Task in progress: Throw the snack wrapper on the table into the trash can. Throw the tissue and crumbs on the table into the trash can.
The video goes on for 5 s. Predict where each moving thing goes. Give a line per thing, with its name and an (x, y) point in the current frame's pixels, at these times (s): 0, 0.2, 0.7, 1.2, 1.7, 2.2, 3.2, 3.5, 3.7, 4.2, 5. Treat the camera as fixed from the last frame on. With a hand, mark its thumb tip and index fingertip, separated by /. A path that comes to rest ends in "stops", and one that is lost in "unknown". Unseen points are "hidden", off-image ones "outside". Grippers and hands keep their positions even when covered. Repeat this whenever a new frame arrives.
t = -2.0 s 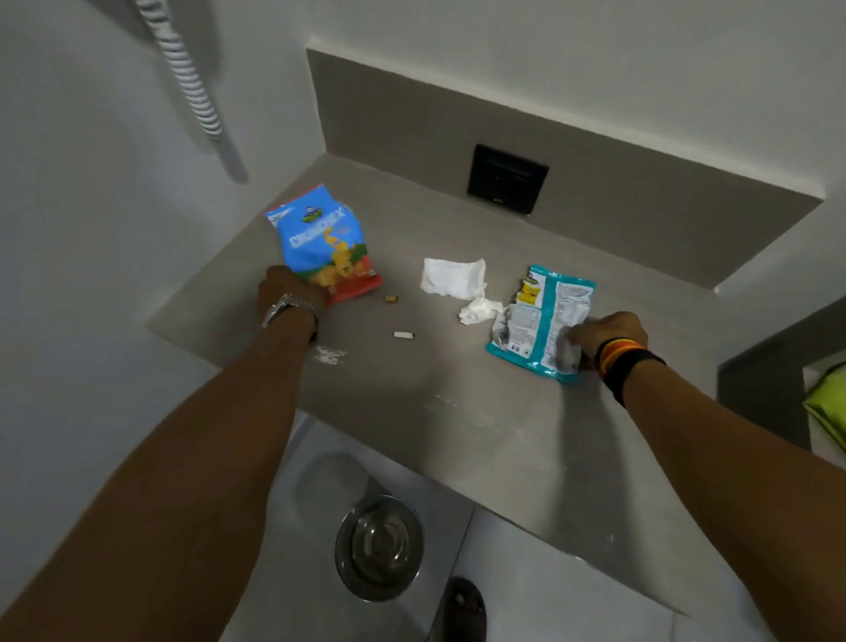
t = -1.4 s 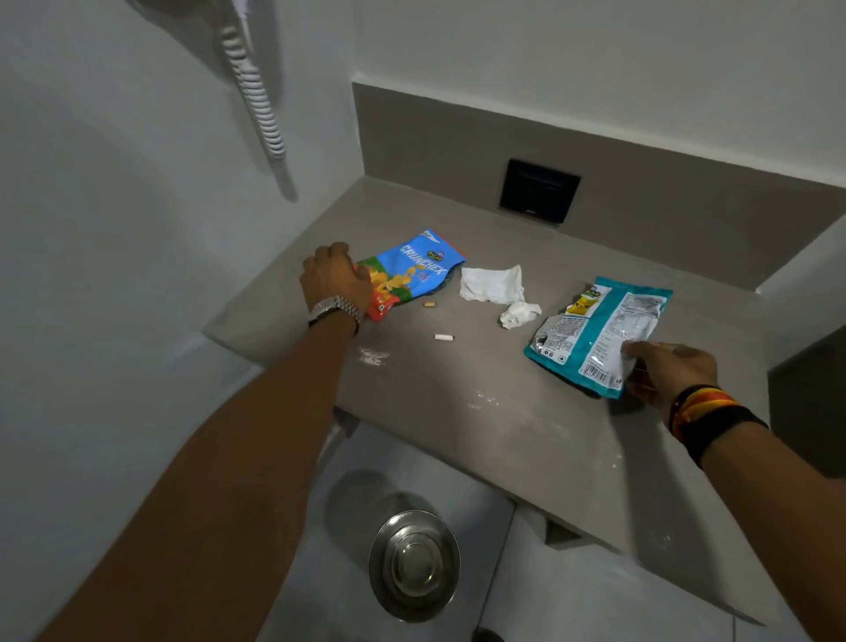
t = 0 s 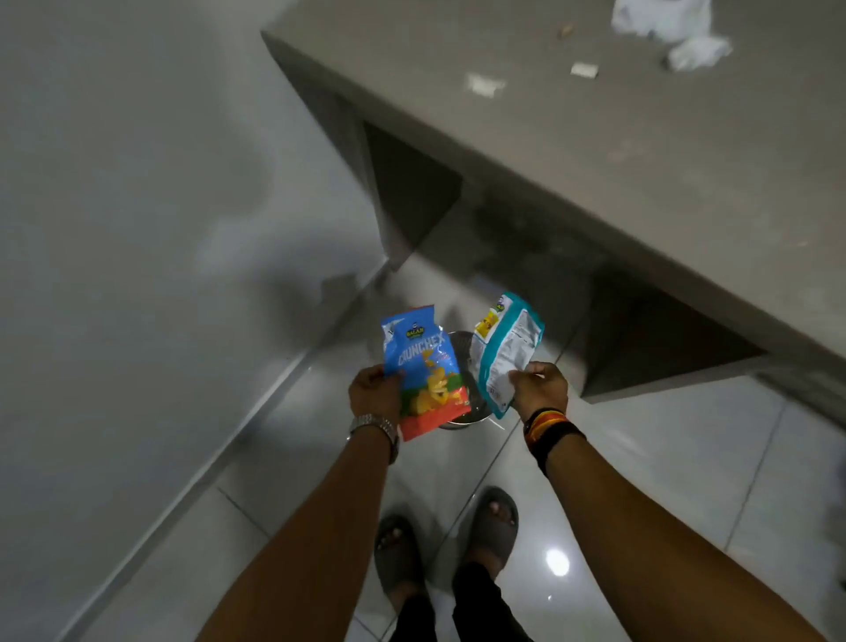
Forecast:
blue and red snack wrapper: (424, 371) (438, 350) (440, 400) stops
teal and white snack wrapper: (504, 351) (500, 352) (456, 391) stops
flat white tissue: (661, 16) (661, 16) (661, 16) (661, 16) (641, 45) (594, 76) (440, 356) (463, 370) stops
crumpled white tissue: (698, 53) (698, 53) (698, 53) (698, 53) (701, 34) (720, 16) (504, 390) hidden hidden hidden hidden
left hand: (405, 378)/(397, 373) (424, 374)/(417, 369) (447, 390)/(449, 379) (465, 85)/(458, 51) outside outside (448, 393)/(444, 373) (459, 285)/(464, 285) (516, 58)/(515, 62) outside/(555, 8) (481, 247)/(472, 254)
right hand: (506, 374)/(517, 369) (487, 384)/(499, 384) (492, 394)/(490, 377) (678, 111)/(684, 93) (694, 24)/(730, 13) outside (494, 387)/(494, 379) (531, 295)/(535, 288) (635, 95)/(649, 93) (594, 44)/(605, 48) (522, 250)/(529, 251)

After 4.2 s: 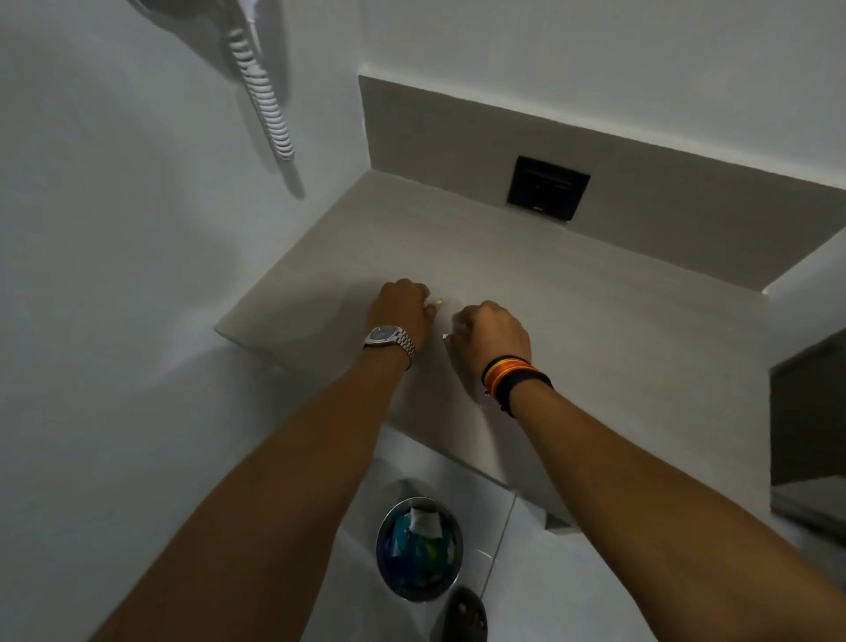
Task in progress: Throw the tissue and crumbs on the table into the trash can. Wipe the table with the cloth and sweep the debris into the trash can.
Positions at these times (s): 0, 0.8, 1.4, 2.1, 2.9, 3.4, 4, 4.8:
round metal trash can: (419, 548) (419, 548) (420, 548) (422, 562) (497, 607) (557, 579) (520, 580) (413, 519)
yellow-green cloth: hidden hidden hidden hidden outside outside (638, 449) (574, 428)
left hand: (436, 301)/(423, 302) (386, 508)/(380, 513) (396, 581)/(382, 568) (396, 605)/(390, 610) (539, 628)/(501, 626) outside outside (391, 584)/(392, 574)
right hand: (449, 332)/(460, 327) (414, 510)/(418, 514) (445, 566)/(437, 565) outside outside outside (726, 547)/(720, 523) (486, 437)/(545, 422)

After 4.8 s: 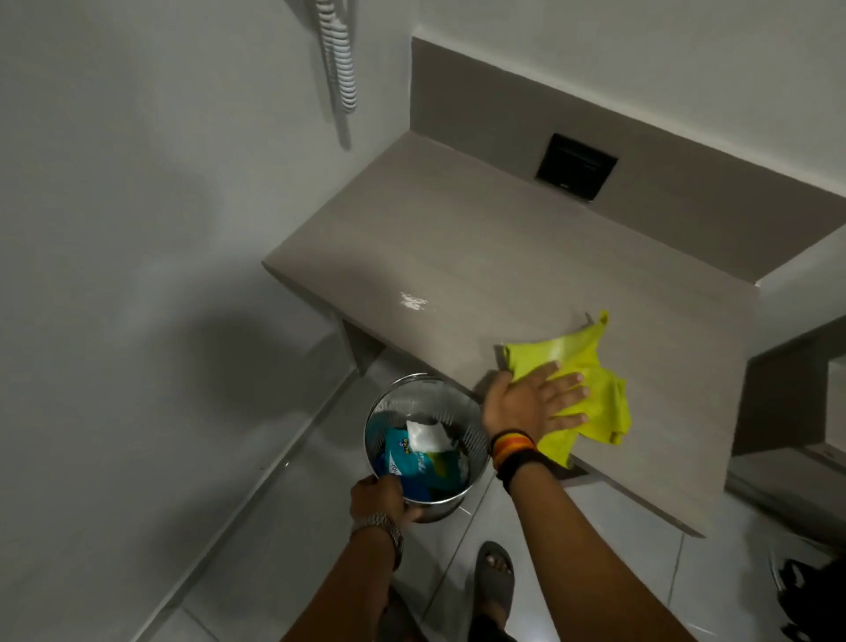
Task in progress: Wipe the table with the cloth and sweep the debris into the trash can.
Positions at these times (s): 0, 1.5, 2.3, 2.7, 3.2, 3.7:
round metal trash can: (426, 443) (407, 496) (416, 519) (420, 523) (424, 529) (424, 529)
yellow-green cloth: (571, 387) (468, 465) (462, 510) (447, 534) (550, 488) outside
left hand: (406, 489)/(405, 484) (389, 542)/(389, 536) (411, 557)/(406, 551) (430, 529)/(417, 507) (520, 502)/(505, 487) outside
right hand: (499, 377)/(550, 371) (494, 447)/(476, 443) (476, 497)/(464, 488) (452, 511)/(440, 505) (587, 435)/(572, 439) outside

